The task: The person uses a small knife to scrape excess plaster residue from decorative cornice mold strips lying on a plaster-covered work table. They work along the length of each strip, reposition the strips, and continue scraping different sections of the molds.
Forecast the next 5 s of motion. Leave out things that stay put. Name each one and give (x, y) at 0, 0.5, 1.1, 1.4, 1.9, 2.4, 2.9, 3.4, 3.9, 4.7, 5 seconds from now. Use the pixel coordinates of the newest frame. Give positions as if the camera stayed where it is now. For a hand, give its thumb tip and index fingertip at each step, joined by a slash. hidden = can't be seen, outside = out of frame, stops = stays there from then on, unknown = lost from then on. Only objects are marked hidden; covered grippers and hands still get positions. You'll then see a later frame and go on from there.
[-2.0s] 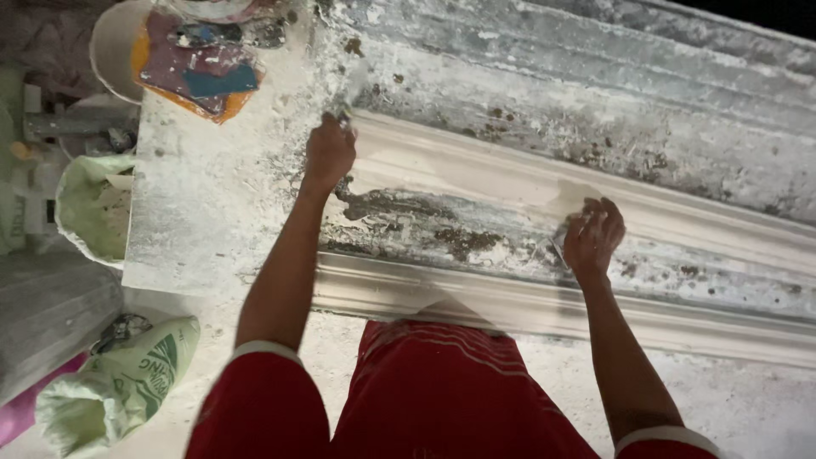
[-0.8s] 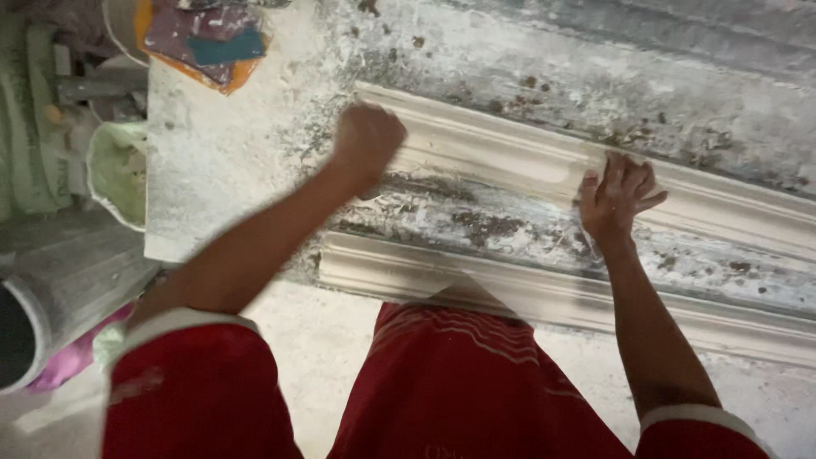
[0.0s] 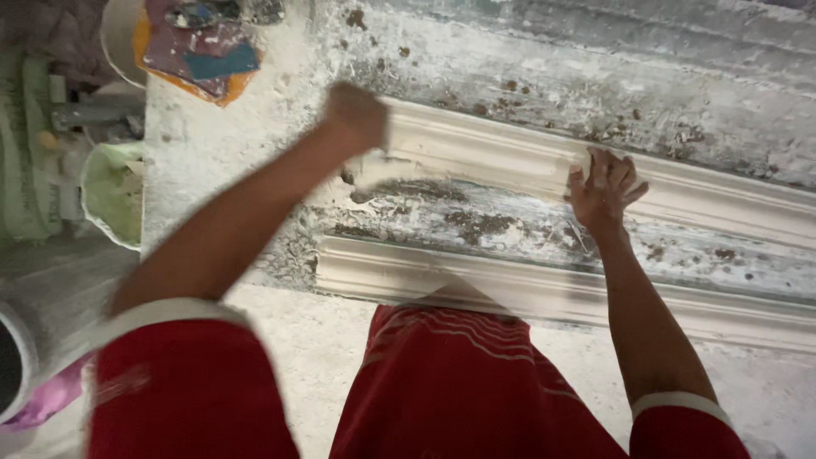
small metal putty knife: (381, 134) (365, 153) (326, 158) (324, 162) (356, 172) (380, 174) (406, 180) (427, 180) (494, 213) (716, 258) (779, 269)
left hand: (365, 142)/(362, 126) (341, 167)/(353, 156) (307, 183)/(320, 172) (316, 187)/(322, 177) (327, 182)/(341, 174) (360, 193)/(376, 185) (385, 195)/(395, 183) (406, 189)/(416, 187) (479, 224)/(487, 224) (702, 272)/(700, 265) (771, 281)/(764, 276)
right hand: (570, 167)/(593, 145) (571, 173)/(590, 154) (572, 169)/(593, 151) (572, 171)/(593, 153) (571, 170)/(590, 151) (570, 174)/(591, 153) (568, 173)/(589, 152) (570, 181)/(591, 153) (619, 274)/(651, 257) (616, 296)/(652, 285) (723, 354)/(752, 344)

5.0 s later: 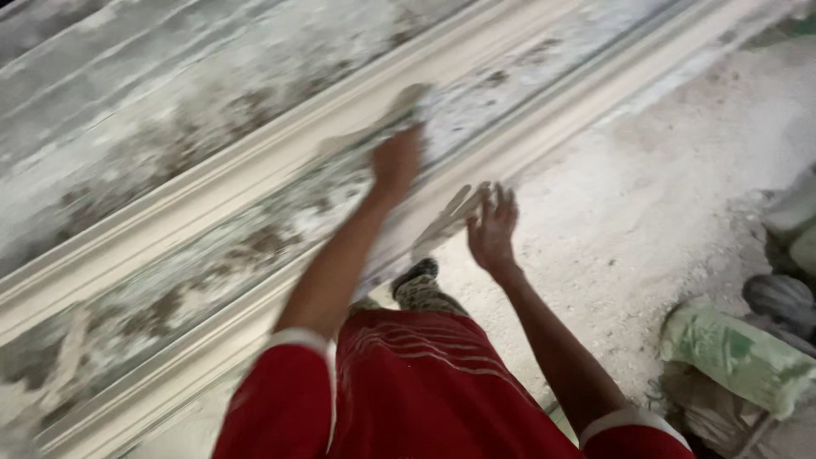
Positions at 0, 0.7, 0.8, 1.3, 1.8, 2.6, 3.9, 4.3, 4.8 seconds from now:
small metal putty knife: (418, 115) (587, 22) (596, 20) (598, 24) outside outside outside outside outside
left hand: (421, 129)/(420, 128) (589, 32)/(585, 26) (592, 35)/(589, 29) (598, 42)/(601, 33) (658, 11)/outside outside outside outside outside
right hand: (467, 210)/(479, 182) (591, 148)/(602, 124) (627, 135)/(640, 112) (709, 62)/(720, 39) outside outside outside outside (718, 2)/outside

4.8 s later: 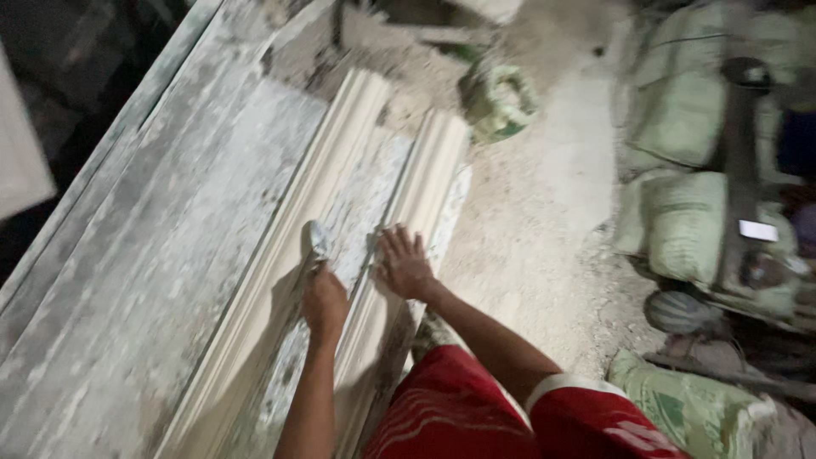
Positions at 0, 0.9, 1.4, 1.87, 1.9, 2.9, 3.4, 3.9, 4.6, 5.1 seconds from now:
small metal putty knife: (318, 247) (385, 108) (296, 180) (277, 237) (277, 239) (314, 194) (332, 176) (342, 151) (364, 90) (356, 244)
left hand: (330, 273)/(328, 263) (398, 127)/(391, 126) (300, 200)/(284, 185) (279, 258)/(267, 245) (278, 260)/(268, 248) (302, 210)/(302, 200) (319, 194)/(319, 177) (331, 171)/(331, 167) (358, 98)/(357, 98) (367, 255)/(352, 242)
right hand: (375, 268)/(382, 236) (408, 159)/(410, 133) (393, 141)/(394, 116) (374, 103)/(375, 107) (379, 103)/(377, 107) (377, 176)/(381, 145) (377, 177)/(381, 147) (377, 179)/(383, 152) (379, 182)/(383, 158) (381, 193)/(380, 171)

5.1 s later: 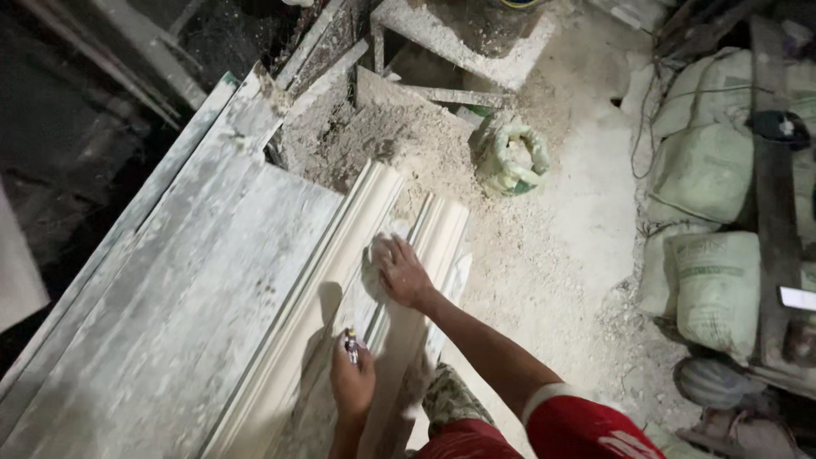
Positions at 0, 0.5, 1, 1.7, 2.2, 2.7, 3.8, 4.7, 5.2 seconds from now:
small metal putty knife: (351, 334) outside outside outside outside outside outside outside outside
long cream cornice mold strip: (283, 351) (283, 351) (283, 351) (283, 351) (283, 351) outside outside stops
left hand: (361, 346)/(346, 331) outside outside outside outside outside outside outside outside
right hand: (379, 276)/(379, 252) outside outside outside outside outside outside outside outside

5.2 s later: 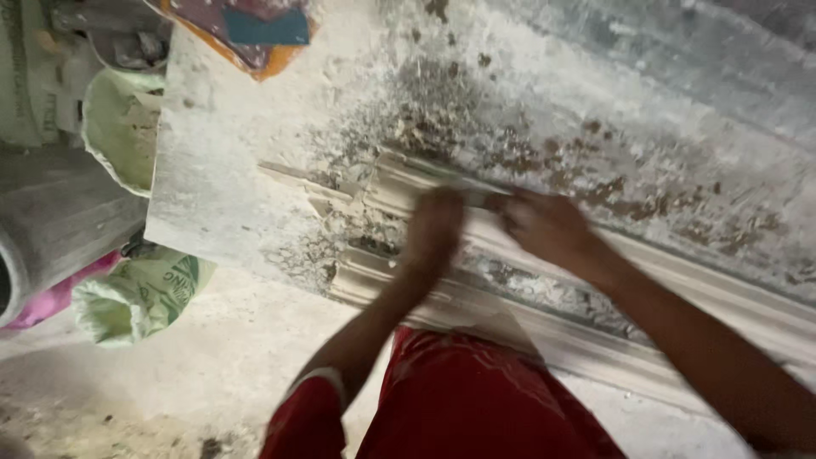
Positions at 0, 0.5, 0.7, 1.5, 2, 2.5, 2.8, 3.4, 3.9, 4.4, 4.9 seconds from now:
small metal putty knife: (482, 199) (434, 175) (418, 167) (443, 170) (441, 180) (409, 168) (475, 183) (528, 194) (628, 240) (592, 222) (720, 273)
left hand: (436, 203)/(446, 192) (405, 199)/(410, 178) (399, 185)/(400, 168) (411, 183)/(411, 167) (442, 197)/(435, 172) (427, 174)/(428, 153) (465, 180)/(467, 169) (509, 186)/(522, 175) (617, 231)/(628, 217) (594, 225)/(596, 212) (712, 278)/(719, 263)
right hand: (480, 211)/(466, 190) (459, 195)/(442, 177) (447, 189)/(444, 179) (460, 183)/(444, 171) (451, 260)/(457, 214) (631, 308)/(669, 301) (632, 310)/(664, 300) (651, 315)/(687, 303) (665, 320)/(706, 318) (651, 310)/(692, 309) (755, 352)/(795, 354)

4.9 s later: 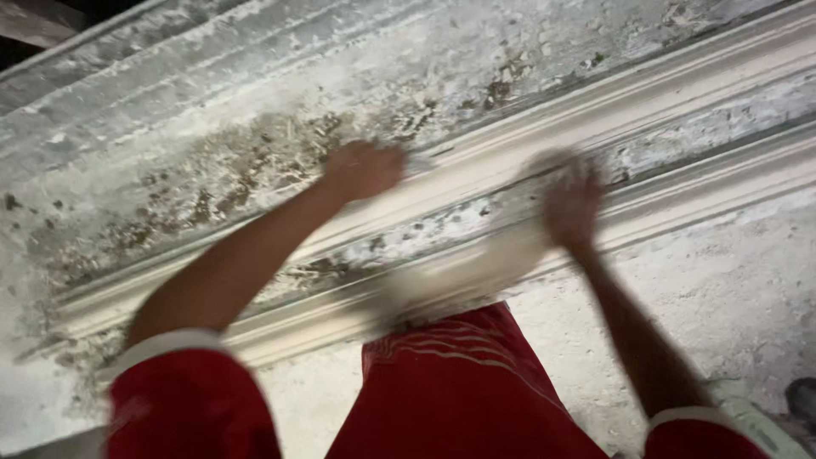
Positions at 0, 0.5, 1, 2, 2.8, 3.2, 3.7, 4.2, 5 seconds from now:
small metal putty knife: (405, 163) (560, 107) (644, 69) (787, 13) outside (518, 240) (429, 364) (290, 319) (218, 275)
left hand: (397, 173)/(401, 156) (549, 106)/(542, 106) (647, 65)/(640, 62) (787, 17)/(781, 12) outside (542, 243)/(520, 238) (455, 360)/(431, 366) (314, 316)/(284, 319) (269, 265)/(242, 262)
right hand: (541, 185)/(575, 157) (627, 153)/(654, 117) (590, 173)/(619, 132) (813, 83)/outside (776, 93)/outside (783, 53)/outside (502, 174)/(494, 166) (289, 224)/(268, 212) (301, 223)/(278, 207)

